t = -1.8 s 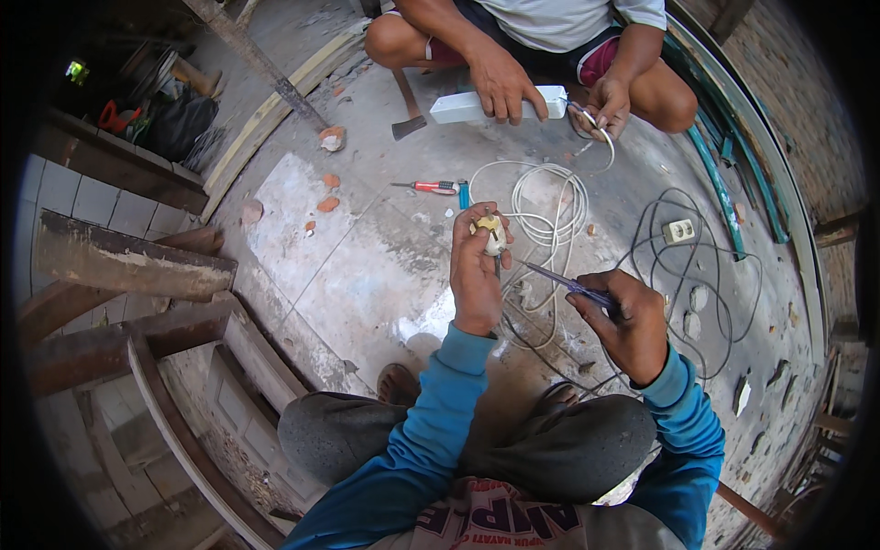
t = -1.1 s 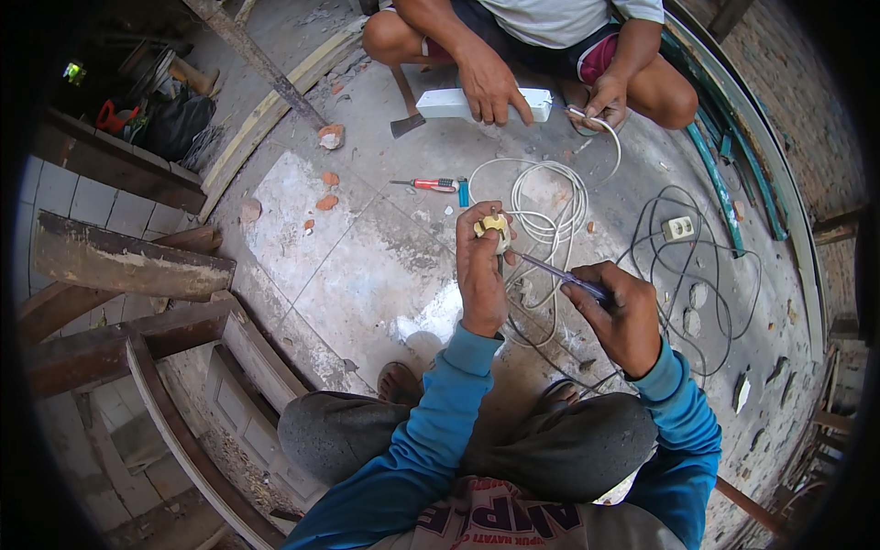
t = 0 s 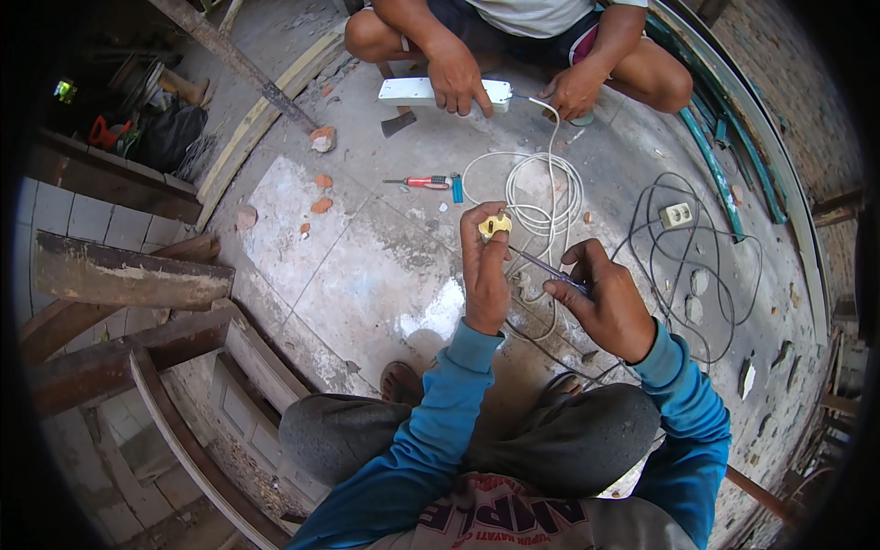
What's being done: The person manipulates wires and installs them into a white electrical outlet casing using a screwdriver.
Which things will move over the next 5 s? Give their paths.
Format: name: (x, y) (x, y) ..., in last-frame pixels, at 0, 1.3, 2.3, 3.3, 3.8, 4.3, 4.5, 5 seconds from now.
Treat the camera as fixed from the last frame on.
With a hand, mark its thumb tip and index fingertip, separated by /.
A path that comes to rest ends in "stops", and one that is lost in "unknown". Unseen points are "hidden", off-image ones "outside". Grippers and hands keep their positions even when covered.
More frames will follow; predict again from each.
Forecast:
blue-handled screwdriver: (555, 272) (550, 273) (560, 300) (544, 272) (542, 270) (552, 274) (558, 281) (572, 314)
cream plug on a dark cord: (495, 227) (497, 228) (509, 233) (501, 228) (510, 232) (524, 234) (530, 241) (532, 238)
left hand: (496, 235)/(495, 204) (496, 235)/(498, 208) (511, 239)/(518, 215) (493, 228)/(500, 205) (514, 239)/(517, 215) (529, 241)/(533, 220) (534, 250)/(540, 228) (534, 246)/(539, 229)
right hand: (560, 281)/(572, 277) (549, 289)/(560, 275) (545, 286)/(540, 280) (541, 279)/(548, 268) (543, 277)/(546, 270) (544, 277)/(550, 270) (543, 279)/(545, 282) (544, 287)/(549, 288)

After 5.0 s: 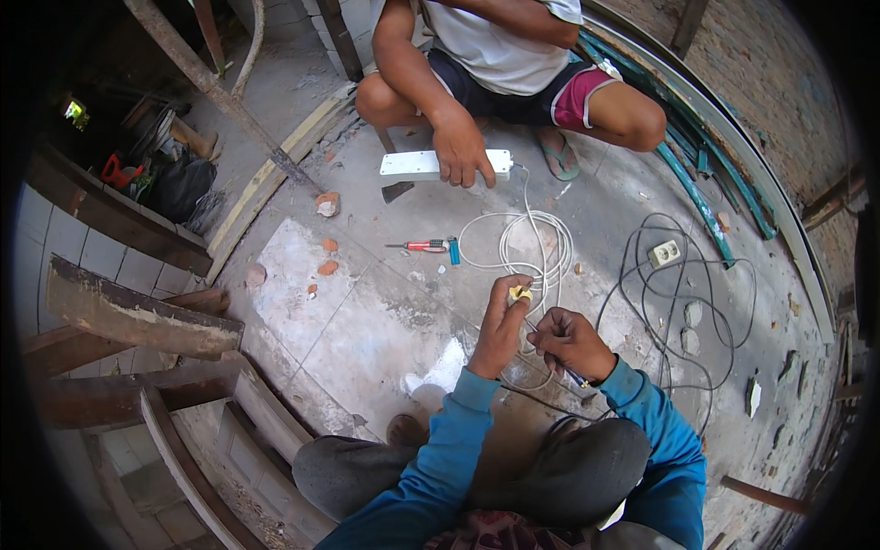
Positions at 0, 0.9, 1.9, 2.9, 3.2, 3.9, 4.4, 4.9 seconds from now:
blue-handled screwdriver: (561, 360) (553, 359) (535, 325) (532, 329) (539, 336) (544, 345) (542, 349) (577, 301)
cream plug on a dark cord: (520, 294) (510, 294) (507, 291) (509, 297) (517, 305) (495, 292) (485, 292) (542, 229)
left hand: (521, 302)/(526, 285) (511, 301)/(517, 279) (509, 297)/(513, 277) (512, 301)/(517, 282) (517, 312)/(525, 294) (478, 281)/(486, 268) (471, 281)/(474, 274) (492, 306)/(497, 305)
right hand: (533, 338)/(538, 338) (527, 328)/(525, 338) (523, 320)/(533, 320) (519, 325)/(521, 326) (524, 330)/(522, 339) (510, 326)/(509, 327) (507, 337)/(505, 338) (555, 266)/(551, 263)

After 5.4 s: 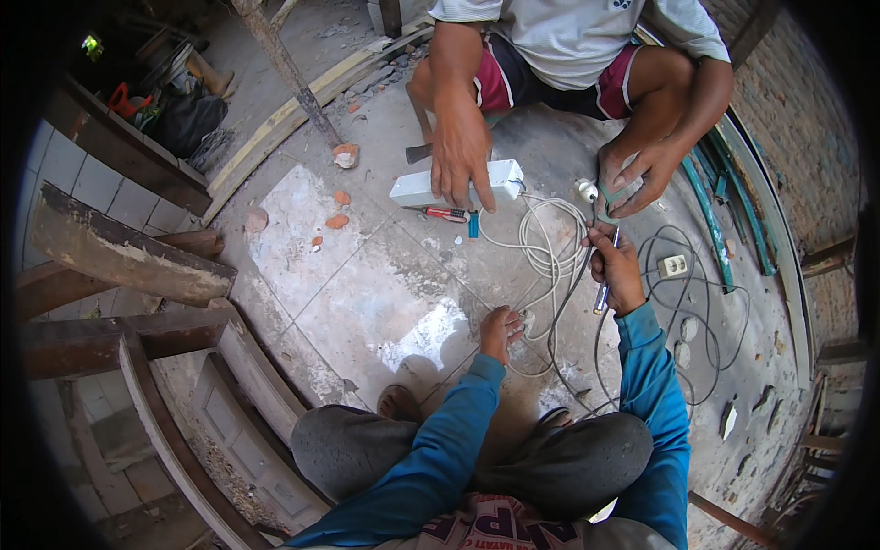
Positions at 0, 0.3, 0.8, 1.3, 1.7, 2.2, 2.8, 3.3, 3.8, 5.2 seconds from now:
blue-handled screwdriver: (606, 272) (611, 273) (626, 303) (628, 330) (629, 348) (629, 367) (590, 290) (555, 284) (573, 347) (600, 275)
long white outlet casing: (457, 184) (457, 184) (457, 184) (457, 184) (457, 184) (457, 184) (457, 184) (450, 258) (423, 247) (507, 269)
left hand: (507, 307)/(508, 307) (506, 307)/(507, 307) (501, 305)/(501, 305) (497, 304)/(497, 301) (486, 306)/(486, 305) (504, 313)/(504, 313) (417, 256)/(461, 226) (446, 258)/(454, 235) (430, 252)/(427, 221) (529, 288)/(506, 230)
right hand: (594, 231)/(589, 224) (604, 230)/(602, 224) (641, 262)/(629, 259) (573, 355)/(581, 351) (568, 373)/(575, 372) (623, 362)/(623, 364) (568, 294)/(570, 290) (522, 282)/(526, 267) (556, 337)/(549, 319) (600, 298)/(598, 264)

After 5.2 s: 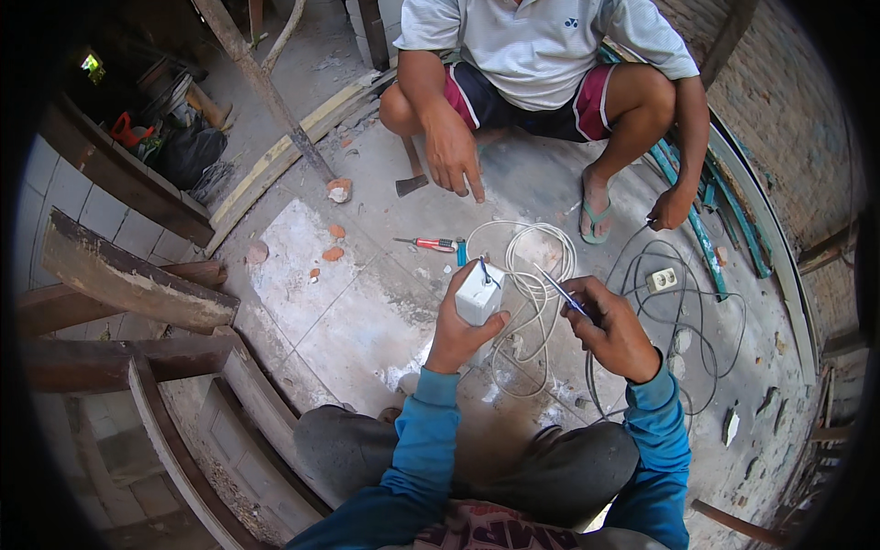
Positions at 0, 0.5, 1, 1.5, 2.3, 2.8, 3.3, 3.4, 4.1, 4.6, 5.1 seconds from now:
blue-handled screwdriver: (569, 298) (532, 322) (513, 312) (521, 316) (518, 317) (524, 315) (526, 316) (523, 316) (529, 313) (539, 311) (551, 317)
long white outlet casing: (480, 298) (470, 323) (485, 339) (471, 317) (465, 309) (466, 307) (469, 308) (469, 309) (472, 308) (476, 306) (495, 298)
left hand: (504, 314)/(481, 261) (498, 310)/(467, 255) (494, 314)/(479, 260) (490, 318)/(474, 261) (487, 321)/(480, 264) (488, 319)/(480, 264) (490, 321)/(483, 265) (490, 322)/(484, 268) (496, 320)/(486, 268) (507, 323)/(494, 265) (520, 324)/(515, 272)
right hand: (570, 320)/(568, 289) (533, 337)/(536, 317) (521, 326)/(522, 304) (522, 324)/(521, 320) (518, 325)/(522, 326) (521, 324)/(535, 318) (520, 326)/(537, 321) (520, 330)/(537, 325) (523, 317)/(543, 321) (545, 312)/(558, 321) (554, 319)/(562, 326)

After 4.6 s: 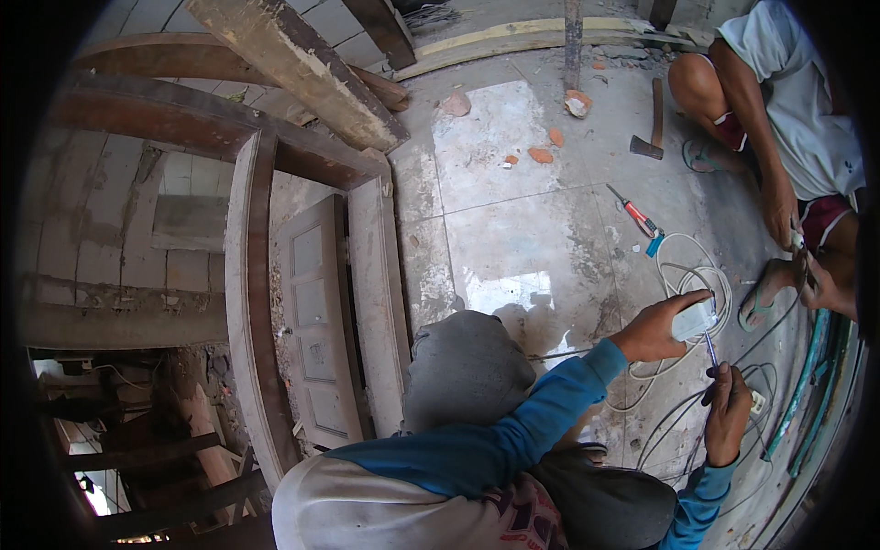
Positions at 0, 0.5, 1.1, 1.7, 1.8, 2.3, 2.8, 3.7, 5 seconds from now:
blue-handled screwdriver: (714, 360) (716, 374) (720, 395) (726, 412) (726, 418) (700, 465) (686, 433) (691, 493) (693, 489)
long white outlet casing: (693, 320) (692, 335) (680, 367) (679, 369) (681, 373) (672, 422) (658, 397) (587, 454) (600, 445)
left hand: (681, 347)/(708, 291) (685, 355)/(711, 308) (681, 382)/(709, 346) (680, 386)/(710, 352) (682, 390)/(713, 357) (672, 441)/(706, 408) (664, 413)/(702, 370) (627, 459)/(650, 454) (630, 457)/(686, 411)
right hand: (719, 367)/(716, 380) (720, 378)/(716, 387) (719, 406)/(722, 410) (723, 416)/(726, 421) (722, 421)/(726, 427) (696, 466)/(698, 473) (681, 441)/(678, 451) (673, 511)/(680, 513) (664, 506)/(682, 506)

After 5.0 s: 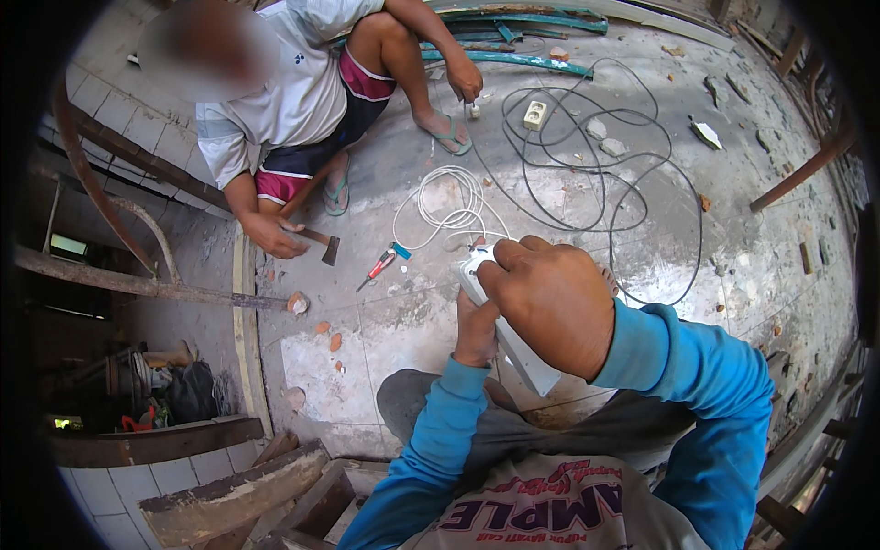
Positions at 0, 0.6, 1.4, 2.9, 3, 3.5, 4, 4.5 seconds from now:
blue-handled screwdriver: (476, 272) (476, 273) hidden (475, 270) (483, 270) (482, 269) (532, 251) (513, 256)
long white outlet casing: (509, 327) (505, 324) (508, 331) (509, 322) (509, 322) (511, 322) (510, 318) (493, 305)
left hand: (516, 298)/(484, 245) (506, 294)/(482, 244) (504, 293)/(500, 262) (507, 295)/(504, 258) (507, 296)/(504, 259) (506, 295)/(499, 249) (503, 299)/(480, 235) (500, 294)/(464, 239)
right hand: (499, 292)/(496, 275) (512, 297)/(504, 274) (517, 295)/(499, 263) (506, 288)/(494, 258) (511, 290)/(500, 258) (512, 289)/(500, 261) (545, 264)/(542, 247) (526, 263)/(532, 250)

